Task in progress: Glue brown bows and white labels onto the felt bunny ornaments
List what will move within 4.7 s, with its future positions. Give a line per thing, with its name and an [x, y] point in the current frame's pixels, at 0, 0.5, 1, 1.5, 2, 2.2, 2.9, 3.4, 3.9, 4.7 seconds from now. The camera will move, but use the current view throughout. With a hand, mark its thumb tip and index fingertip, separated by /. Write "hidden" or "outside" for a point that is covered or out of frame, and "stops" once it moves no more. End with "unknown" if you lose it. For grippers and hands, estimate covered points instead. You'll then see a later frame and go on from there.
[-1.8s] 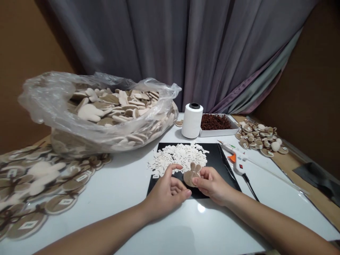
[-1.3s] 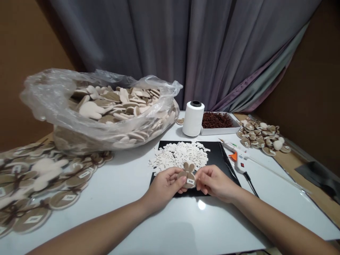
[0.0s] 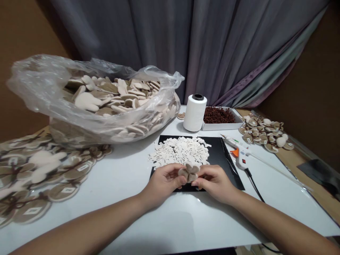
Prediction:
felt bunny ornament: [189, 174] [189, 173] [181, 168] [180, 171] [182, 168] [182, 167] [182, 167] [183, 171] [186, 188] [185, 190]
brown cord bow: hidden hidden hidden hidden [210, 142] [213, 117] [205, 130] [195, 156] [186, 176] [182, 180]
left hand: [187, 179]/[187, 174] [190, 185]/[190, 179] [186, 172]/[183, 175] [186, 175]/[181, 178] [187, 172]/[185, 168] [186, 171]/[184, 170] [187, 171]/[185, 169] [188, 176]/[186, 174] [187, 184]/[184, 167] [181, 181]/[181, 187]
right hand: [191, 183]/[193, 185] [188, 186]/[194, 190] [211, 120]/[207, 118] [212, 113]/[213, 115] [212, 146]/[209, 139] [212, 119]/[214, 115] [208, 131]/[210, 128] [200, 163]/[201, 158] [191, 180]/[193, 169] [185, 179]/[187, 185]

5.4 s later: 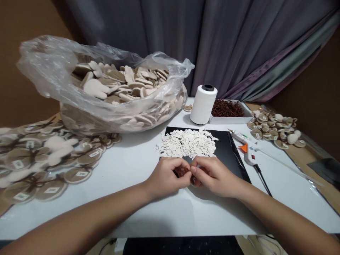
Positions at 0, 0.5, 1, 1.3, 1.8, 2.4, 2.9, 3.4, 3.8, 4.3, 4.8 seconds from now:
brown cord bow: [187, 171] [190, 171] [187, 169] [189, 170] [191, 176] [191, 170] [187, 176] [189, 174] [190, 170] [193, 167] [193, 168]
left hand: [190, 174]/[190, 177] [189, 170]/[189, 175] [187, 166]/[185, 169] [188, 173]/[187, 175] [188, 180]/[189, 182] [192, 176]/[192, 175] [185, 181]/[186, 185] [187, 178]/[184, 182] [193, 179]/[189, 181] [190, 167]/[191, 166] [189, 170]/[189, 166]
right hand: [192, 171]/[195, 179] [193, 165]/[193, 175] [190, 166]/[190, 170] [194, 171]/[194, 176] [206, 182]/[200, 180] [199, 173]/[200, 178] [200, 182]/[201, 187] [198, 177]/[191, 178] [195, 167]/[193, 172] [195, 166]/[194, 167] [193, 172]/[193, 158]

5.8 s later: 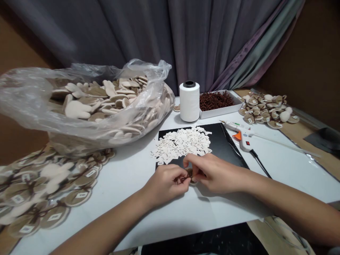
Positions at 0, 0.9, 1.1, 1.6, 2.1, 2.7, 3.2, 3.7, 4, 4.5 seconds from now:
brown cord bow: [188, 176] [189, 169] [189, 170] [186, 174] [184, 175] [185, 167] [187, 166] [183, 162] [185, 164] [190, 169]
left hand: [186, 179]/[185, 183] [177, 162]/[184, 165] [188, 176]/[185, 165] [186, 177]/[184, 177] [183, 173]/[179, 174] [181, 169]/[175, 168] [183, 166]/[179, 165] [183, 166]/[173, 155] [183, 166]/[171, 153] [194, 179]/[188, 167]
right hand: [200, 177]/[186, 174] [191, 164]/[194, 172] [188, 162]/[192, 173] [186, 173]/[189, 177] [184, 168]/[188, 174] [188, 155]/[191, 161] [189, 169]/[183, 167] [185, 162]/[188, 165] [184, 164]/[189, 159] [196, 171]/[197, 168]

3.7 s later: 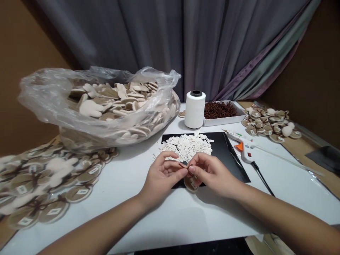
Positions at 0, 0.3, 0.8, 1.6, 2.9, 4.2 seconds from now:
felt bunny ornament: [191, 181] [191, 182] [191, 179] [191, 180] [190, 180] [176, 160]
brown cord bow: [186, 166] [188, 169] [192, 175] [192, 175] [191, 175] [178, 158]
left hand: [186, 170]/[177, 159] [186, 171]/[175, 157] [195, 185]/[189, 172] [195, 186]/[188, 175] [195, 187]/[188, 175] [173, 161]/[175, 147]
right hand: [188, 167]/[191, 171] [187, 168]/[192, 165] [198, 177]/[199, 175] [200, 174]/[199, 178] [200, 177]/[200, 185] [234, 150]/[249, 162]

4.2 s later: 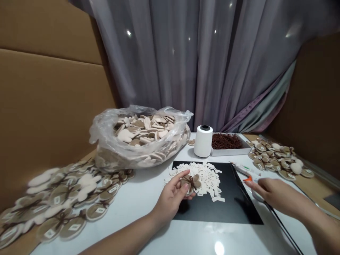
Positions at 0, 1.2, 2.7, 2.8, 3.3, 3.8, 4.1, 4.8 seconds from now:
felt bunny ornament: [190, 185] [192, 187] [201, 200] [202, 201] [205, 203] [202, 203] [202, 200] [203, 203]
brown cord bow: [191, 183] [193, 186] [201, 198] [202, 199] [204, 203] [201, 201] [202, 199] [203, 197]
left hand: [188, 184]/[189, 172] [194, 192]/[191, 184] [198, 192]/[196, 184] [198, 191]/[196, 184] [198, 195]/[196, 185] [197, 196]/[187, 187] [192, 187]/[193, 184] [195, 195]/[187, 180]
right hand: [245, 181]/[262, 197] [249, 183]/[261, 191] [198, 195]/[201, 200] [197, 197]/[200, 202] [201, 197]/[203, 202] [198, 202]/[201, 204] [202, 201]/[202, 200] [205, 197]/[202, 208]

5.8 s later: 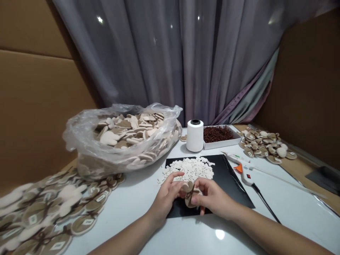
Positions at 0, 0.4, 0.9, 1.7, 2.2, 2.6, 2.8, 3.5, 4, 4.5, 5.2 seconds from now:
felt bunny ornament: [191, 195] [193, 203] [194, 206] [188, 200] [187, 192] [186, 189] [189, 188] [212, 151] [223, 133] [222, 126] [222, 122]
brown cord bow: [191, 193] [193, 200] [194, 200] [188, 197] [188, 188] [188, 189] [190, 189] hidden hidden hidden hidden
left hand: [184, 181]/[184, 175] [194, 197]/[186, 174] [194, 192]/[184, 178] [190, 189]/[182, 177] [179, 174]/[182, 170] [190, 187]/[181, 172] [189, 187]/[182, 168] [178, 167]/[179, 168] [181, 170]/[182, 172] [180, 171]/[182, 176] [180, 172]/[183, 177]
right hand: [188, 201]/[194, 193] [190, 187]/[193, 194] [193, 185]/[197, 194] [190, 201]/[193, 197] [190, 192]/[194, 191] [188, 198]/[194, 190] [191, 195]/[195, 191] [229, 142]/[236, 144] [225, 133]/[230, 136] [223, 127]/[227, 129] [222, 120]/[220, 121]

